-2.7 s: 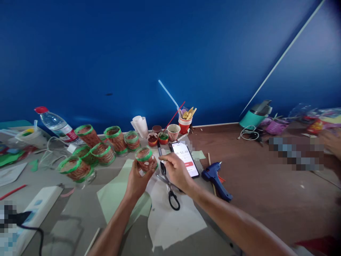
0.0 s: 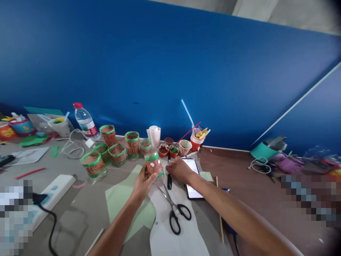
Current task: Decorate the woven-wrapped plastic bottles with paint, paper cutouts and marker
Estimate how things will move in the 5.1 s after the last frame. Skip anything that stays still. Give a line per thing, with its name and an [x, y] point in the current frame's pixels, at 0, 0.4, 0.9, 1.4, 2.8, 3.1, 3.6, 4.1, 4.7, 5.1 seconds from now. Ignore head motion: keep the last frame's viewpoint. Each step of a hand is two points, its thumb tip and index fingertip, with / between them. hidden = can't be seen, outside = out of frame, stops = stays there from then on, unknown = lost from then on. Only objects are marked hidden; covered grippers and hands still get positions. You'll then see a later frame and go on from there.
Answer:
black and silver marker: [169, 175] [186, 175] [202, 177] [175, 189] [172, 187] stops
right hand: [171, 171]/[169, 170] [183, 170]/[176, 165] [193, 175]/[193, 170] [175, 195]/[168, 181] [182, 173]/[175, 166] [189, 150]/[187, 148] unknown

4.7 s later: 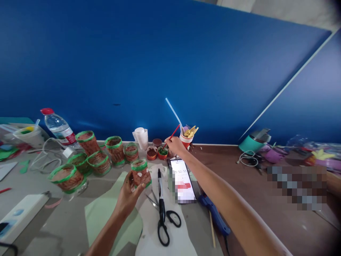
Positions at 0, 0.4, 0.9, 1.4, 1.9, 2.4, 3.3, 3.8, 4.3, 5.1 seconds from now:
long red paintbrush: [172, 135] [178, 133] [198, 142] [198, 177] [188, 190] [194, 197] [188, 204] [189, 206] [191, 208] [191, 211]
left hand: [144, 180]/[138, 170] [144, 181]/[138, 169] [145, 181]/[140, 170] [147, 183]/[141, 171] [147, 183]/[141, 171] [148, 183]/[144, 172] stops
right hand: [166, 140]/[166, 144] [170, 139]/[168, 142] [190, 137]/[188, 143] [191, 169]/[185, 175] [182, 182]/[176, 187] [187, 186]/[174, 182] [174, 193]/[167, 192] [171, 193]/[165, 193] [171, 194]/[165, 195] [170, 196]/[164, 197]

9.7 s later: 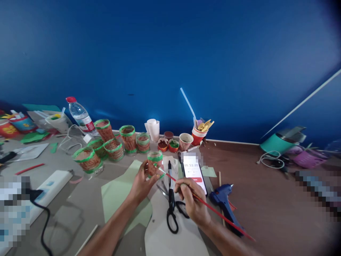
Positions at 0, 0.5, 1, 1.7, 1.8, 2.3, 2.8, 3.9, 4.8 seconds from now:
long red paintbrush: [204, 203] [204, 201] [203, 195] [203, 189] [205, 187] [205, 185] [203, 183] stops
right hand: [182, 184]/[176, 185] [182, 184]/[175, 184] [185, 180]/[178, 181] [188, 177]/[180, 178] [188, 175]/[181, 177] [189, 173]/[182, 176] stops

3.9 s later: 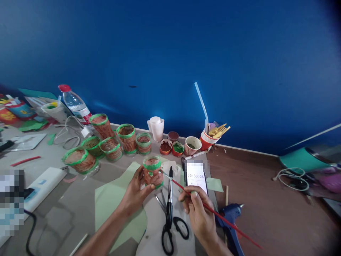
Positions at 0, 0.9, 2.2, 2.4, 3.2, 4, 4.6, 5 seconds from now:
long red paintbrush: [208, 208] [209, 208] [209, 207] [208, 207] [213, 212] [219, 208] [200, 176] [184, 160]
left hand: [154, 183]/[150, 165] [155, 184]/[150, 165] [156, 182]/[152, 167] [156, 182]/[152, 167] [155, 182]/[151, 165] [152, 179]/[144, 162] stops
right hand: [193, 192]/[185, 191] [193, 192]/[185, 192] [194, 193]/[184, 192] [194, 193]/[184, 193] [197, 196]/[190, 190] [199, 185]/[195, 182] [181, 160]/[178, 157] [171, 152]/[167, 151]

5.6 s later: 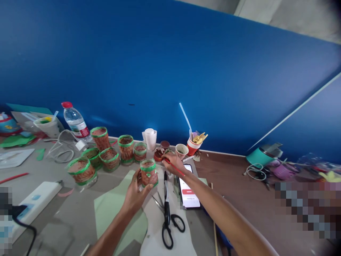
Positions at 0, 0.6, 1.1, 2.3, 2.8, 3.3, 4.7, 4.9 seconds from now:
black and silver marker: [166, 196] [166, 196] [166, 196] [220, 194] [188, 197] [181, 199] stops
long red paintbrush: [175, 168] [177, 171] [184, 177] [181, 175] stops
left hand: [152, 182]/[142, 168] [152, 183]/[142, 168] [152, 182]/[142, 168] [154, 184]/[150, 171] [155, 186]/[148, 171] [155, 186]/[146, 172] stops
right hand: [164, 160]/[161, 159] [170, 167]/[165, 156] [187, 196]/[184, 198] [201, 190]/[207, 189] [177, 190]/[168, 184] [168, 191]/[162, 186] [166, 190]/[161, 184] [167, 189]/[161, 184]

